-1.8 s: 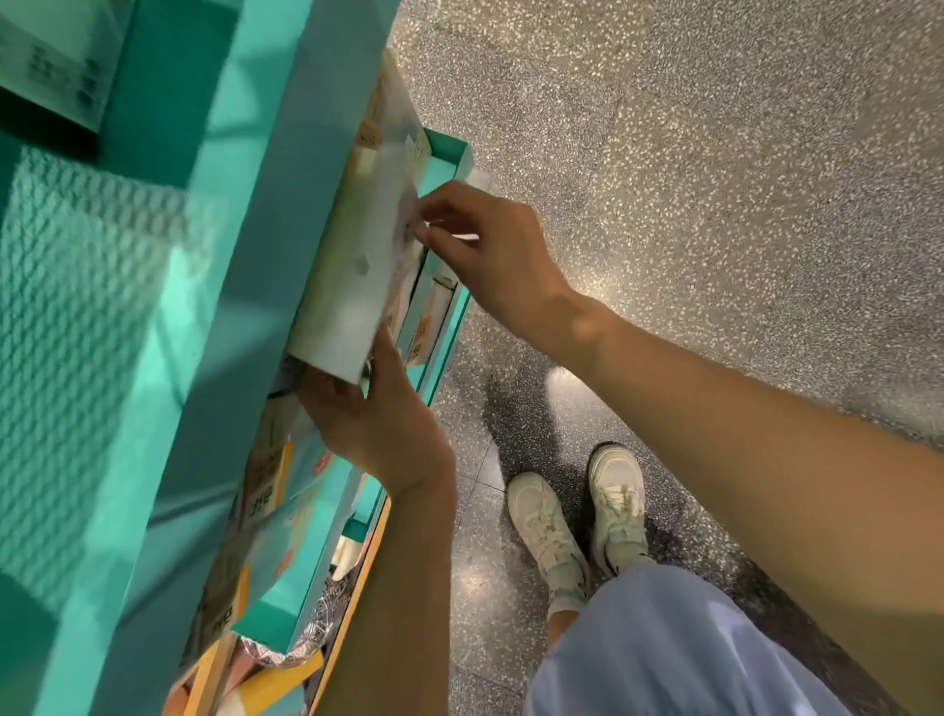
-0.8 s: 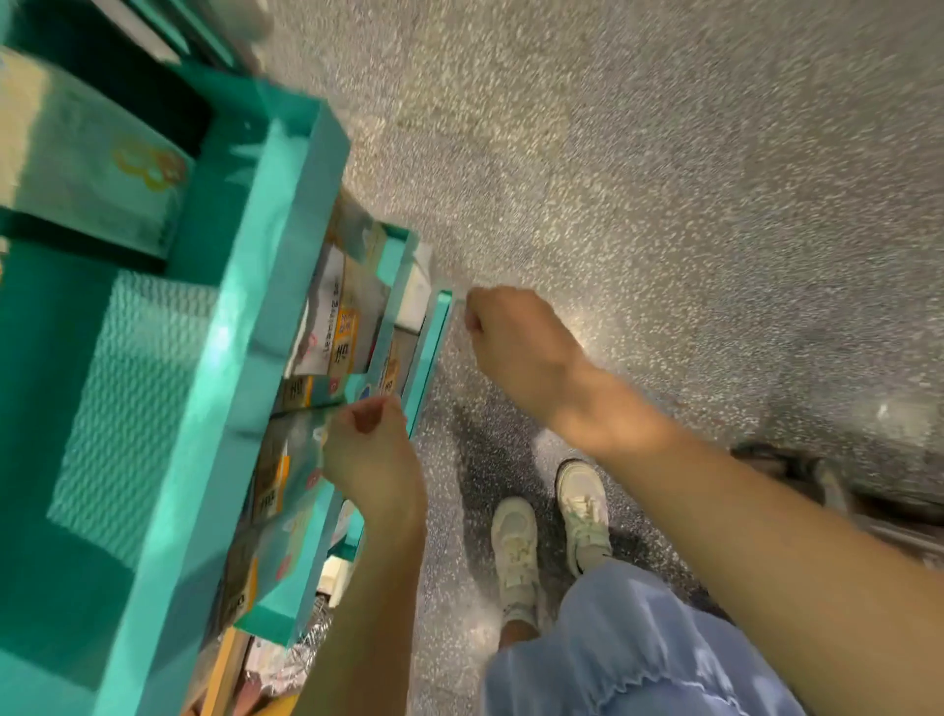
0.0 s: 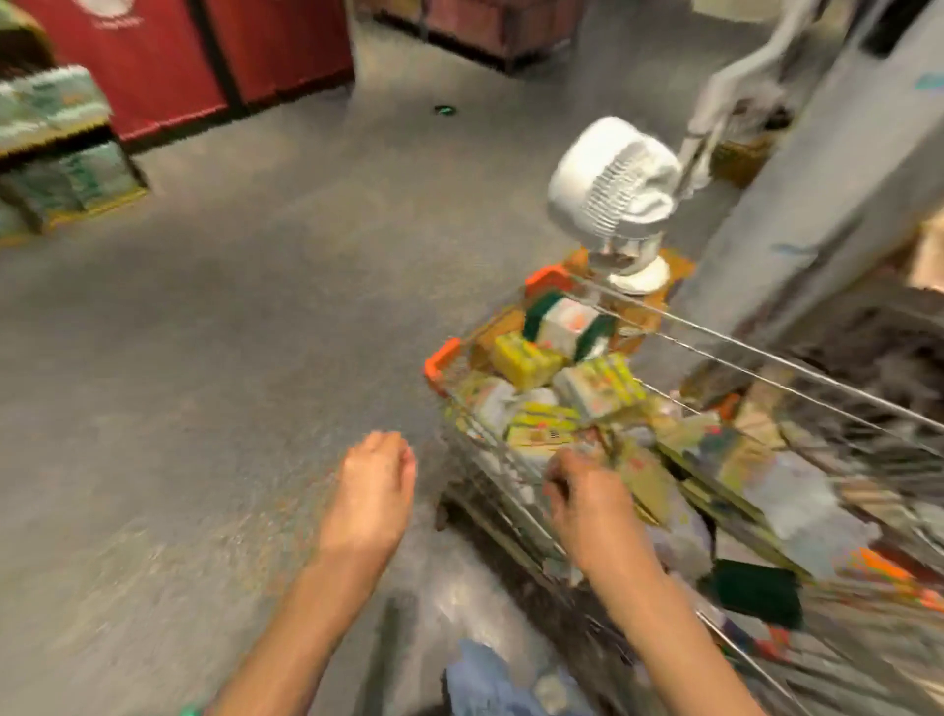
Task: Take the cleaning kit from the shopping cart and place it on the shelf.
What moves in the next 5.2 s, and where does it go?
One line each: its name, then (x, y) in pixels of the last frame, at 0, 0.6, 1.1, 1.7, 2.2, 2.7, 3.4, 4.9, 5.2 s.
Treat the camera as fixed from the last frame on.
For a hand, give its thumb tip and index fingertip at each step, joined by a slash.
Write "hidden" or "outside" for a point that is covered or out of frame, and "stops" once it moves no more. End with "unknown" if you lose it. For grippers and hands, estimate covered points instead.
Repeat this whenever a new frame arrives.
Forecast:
cleaning set pack with white header: (760, 475) (760, 475) (782, 472) (735, 478) (823, 434) (812, 353) (79, 656) outside outside
left hand: (400, 477)/(402, 480) (739, 415)/(742, 423) (772, 426)/(774, 420) (753, 475)/(761, 473) (805, 402)/(816, 408) (764, 327)/(772, 313) (12, 707)/(13, 672) unknown
right hand: (547, 483)/(541, 481) (890, 502)/(877, 506) (782, 488)/(791, 485) (708, 483)/(707, 483) (842, 460)/(854, 452) (839, 377)/(850, 361) (134, 589)/(128, 548) outside outside

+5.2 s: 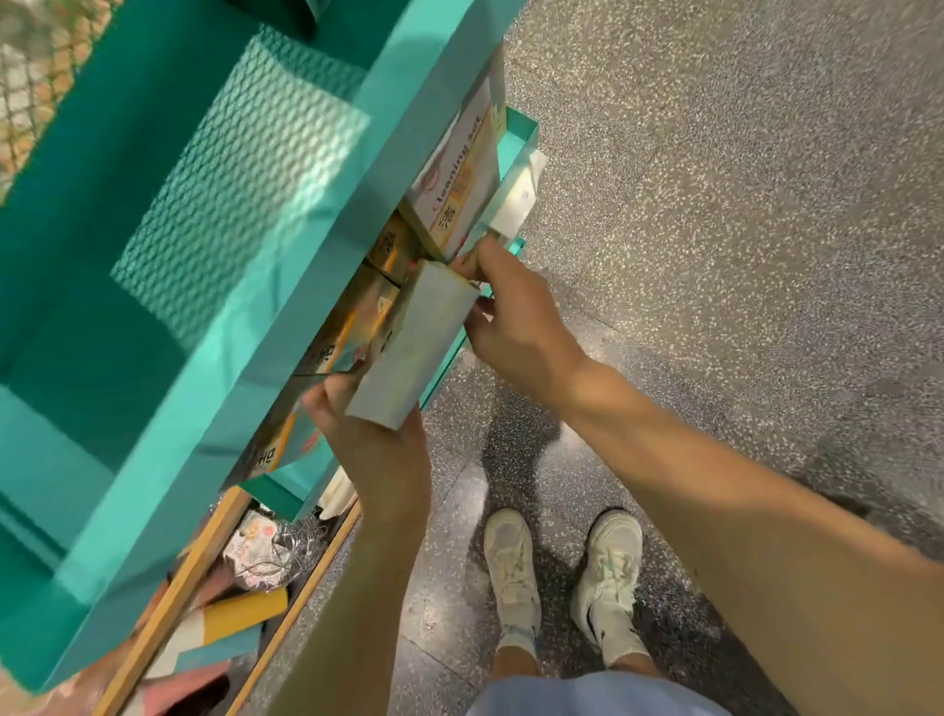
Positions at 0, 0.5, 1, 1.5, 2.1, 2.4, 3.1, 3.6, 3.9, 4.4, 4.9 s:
cleaning set pack with white header: (406, 343) (385, 281) (390, 282) stops
left hand: (407, 377)/(370, 380) (373, 322)/(343, 328) (375, 314)/(371, 328) (770, 342)/(737, 346) unknown
right hand: (458, 296)/(449, 283) (425, 239)/(423, 245) (464, 300)/(457, 317) outside unknown

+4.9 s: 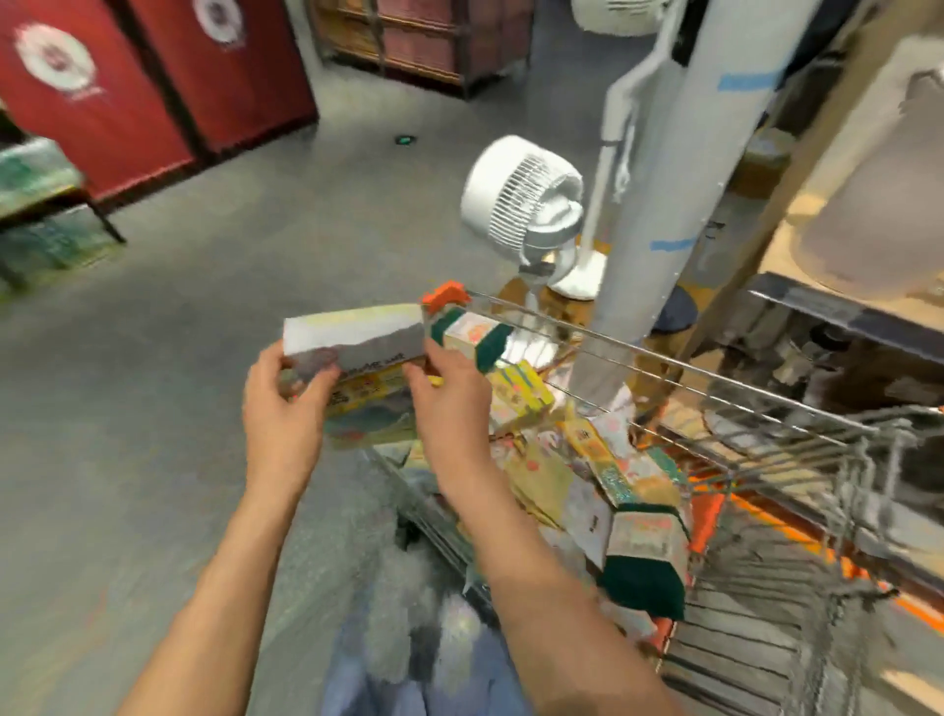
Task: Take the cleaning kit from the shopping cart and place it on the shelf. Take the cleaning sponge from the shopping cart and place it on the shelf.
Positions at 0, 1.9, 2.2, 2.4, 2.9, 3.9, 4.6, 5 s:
cleaning set pack with white header: (361, 376) outside outside outside outside outside hidden hidden
left hand: (335, 363)/(314, 340) outside outside unknown
right hand: (406, 366)/(410, 337) outside outside outside outside outside (448, 465)/(441, 472) (613, 491)/(607, 492)

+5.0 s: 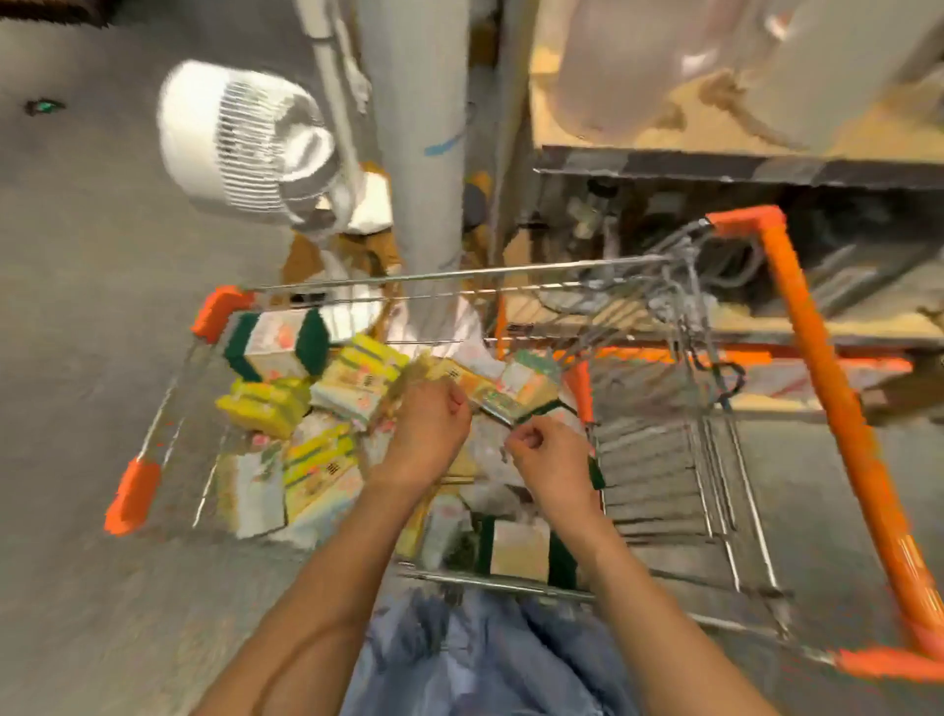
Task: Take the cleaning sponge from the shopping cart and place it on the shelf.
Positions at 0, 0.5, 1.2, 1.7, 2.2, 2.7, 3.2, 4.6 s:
dark green sponge pack with paper sleeve: (578, 450) (560, 442) (559, 429) (549, 394) (480, 380) outside outside outside
left hand: (459, 399)/(463, 410) (525, 404)/(526, 402) (537, 421)/(537, 426) (521, 391)/(517, 383) (443, 378)/(453, 375) outside/(22, 684) outside outside
right hand: (514, 437)/(510, 444) (569, 471)/(587, 476) (569, 426)/(585, 448) (562, 399)/(572, 377) (495, 365)/(506, 343) (89, 642)/(84, 589) outside outside

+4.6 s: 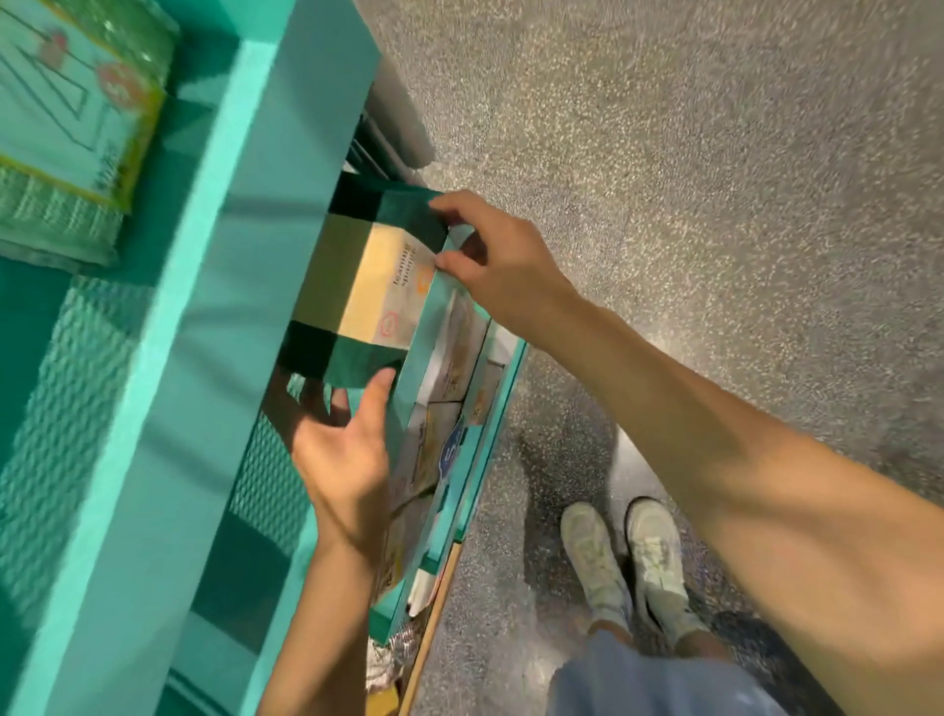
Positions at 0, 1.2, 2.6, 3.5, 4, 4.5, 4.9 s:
dark green sponge pack with paper sleeve: (366, 281) (369, 309) stops

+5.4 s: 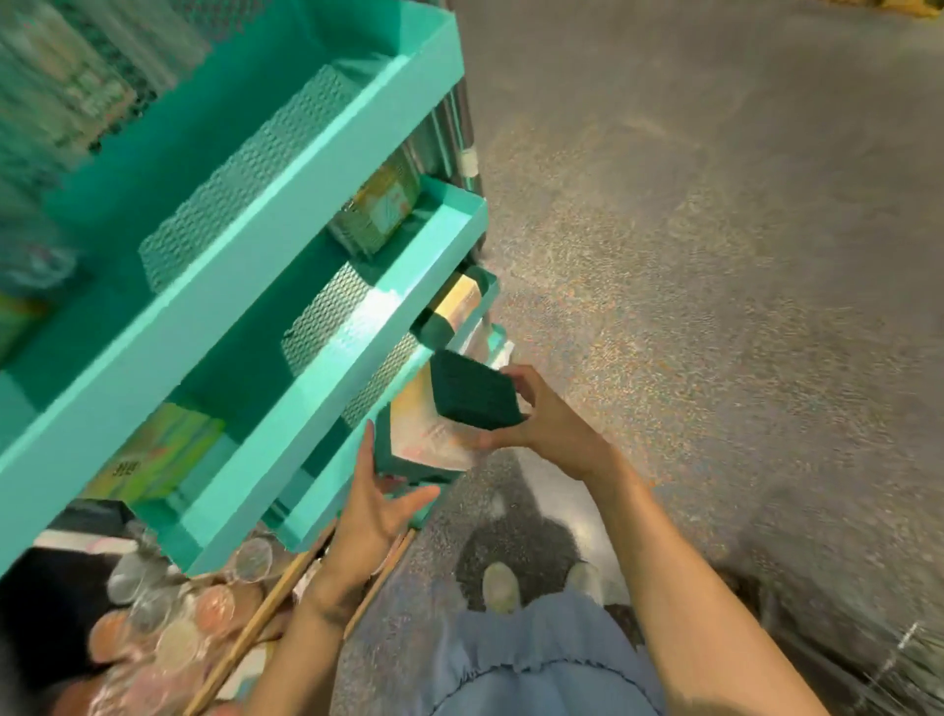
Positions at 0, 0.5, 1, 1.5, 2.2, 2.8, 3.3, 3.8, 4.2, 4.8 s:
dark green sponge pack with paper sleeve: (445, 418) (393, 410) (391, 372) (388, 376) (392, 388) hidden hidden hidden hidden hidden
left hand: (454, 484)/(383, 417) (404, 451)/(352, 423) (395, 407)/(374, 437) (393, 415)/(389, 425) (469, 400)/(478, 410) outside outside outside outside outside
right hand: (475, 445)/(487, 383) (443, 409)/(437, 373) (431, 358)/(427, 345) (433, 360)/(434, 353) (561, 407)/(548, 411) outside unknown

